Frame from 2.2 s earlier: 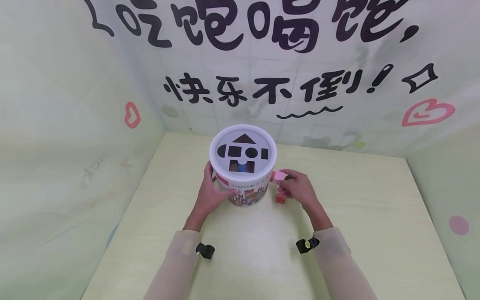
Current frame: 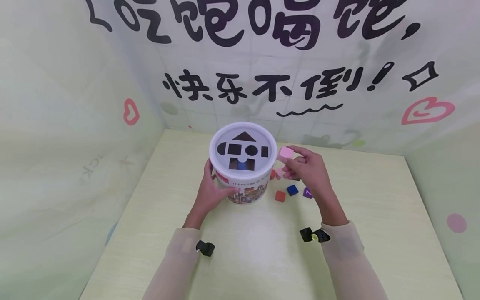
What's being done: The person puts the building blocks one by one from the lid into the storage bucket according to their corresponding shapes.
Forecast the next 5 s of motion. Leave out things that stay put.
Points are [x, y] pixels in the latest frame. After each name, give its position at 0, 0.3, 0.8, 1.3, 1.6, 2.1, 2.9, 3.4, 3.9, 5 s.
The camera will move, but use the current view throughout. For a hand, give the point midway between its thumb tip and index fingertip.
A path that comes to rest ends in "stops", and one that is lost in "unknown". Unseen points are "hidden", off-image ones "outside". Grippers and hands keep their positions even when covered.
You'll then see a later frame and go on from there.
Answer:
pink cube block: [286, 154] [285, 154] [283, 152] [276, 150] [271, 149] [263, 146] [253, 143] [247, 143] [239, 143] [234, 145]
right hand: [277, 152] [276, 151] [274, 150] [266, 148] [262, 148] [255, 146] [245, 143] [239, 143] [230, 143] [225, 145]

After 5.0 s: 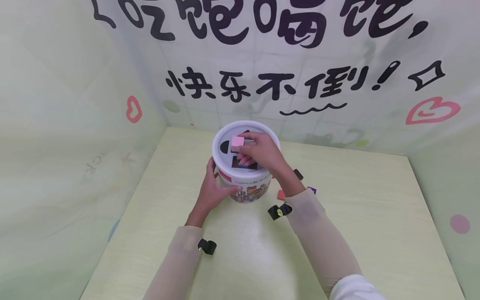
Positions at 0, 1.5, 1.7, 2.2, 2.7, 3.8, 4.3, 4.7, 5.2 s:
right hand: [228, 144] [227, 146] [227, 146] [230, 144] [236, 141] [261, 140] [270, 142] [277, 147] [279, 156]

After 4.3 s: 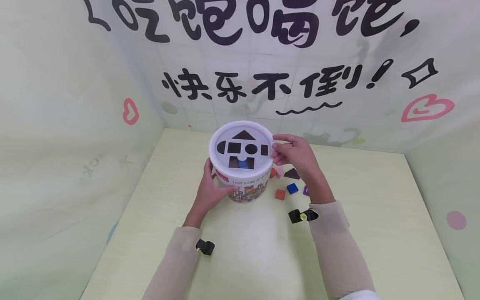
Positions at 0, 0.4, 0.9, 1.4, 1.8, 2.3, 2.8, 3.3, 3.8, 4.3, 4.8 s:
right hand: [266, 141] [273, 146] [276, 155] [280, 163] [282, 168] [283, 174] [285, 178] [284, 181] stops

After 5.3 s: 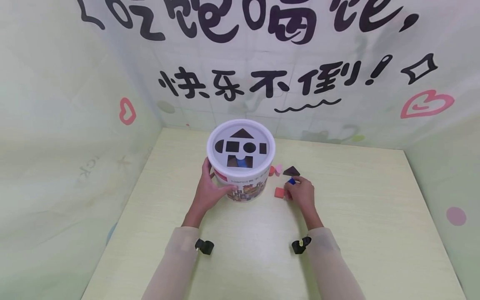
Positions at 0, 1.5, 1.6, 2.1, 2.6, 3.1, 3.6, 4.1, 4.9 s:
blue flat square block: [292, 182] [290, 164] [289, 164] [289, 160] [288, 153] [285, 143] [280, 140] [272, 140] [265, 137]
right hand: [283, 181] [283, 162] [283, 161] [283, 159] [283, 151] [281, 141] [275, 138] [267, 138] [259, 136]

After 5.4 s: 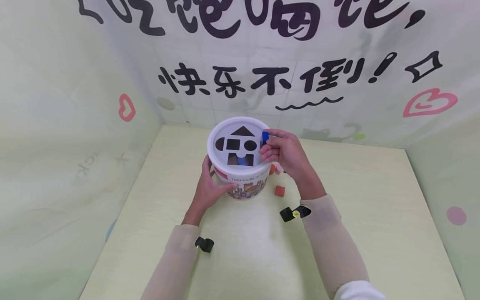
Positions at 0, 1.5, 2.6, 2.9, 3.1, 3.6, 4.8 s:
right hand: [258, 136] [261, 139] [255, 138] [256, 139] [258, 139] [263, 139] [281, 151]

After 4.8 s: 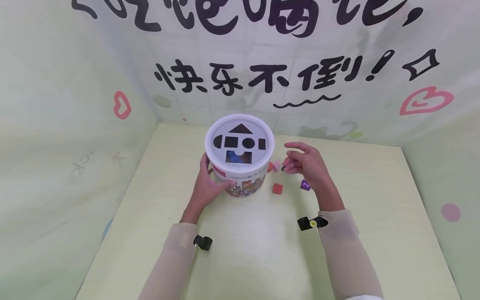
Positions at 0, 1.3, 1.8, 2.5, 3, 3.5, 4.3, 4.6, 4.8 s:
right hand: [279, 149] [271, 174] [271, 179] [268, 185] [267, 186] stops

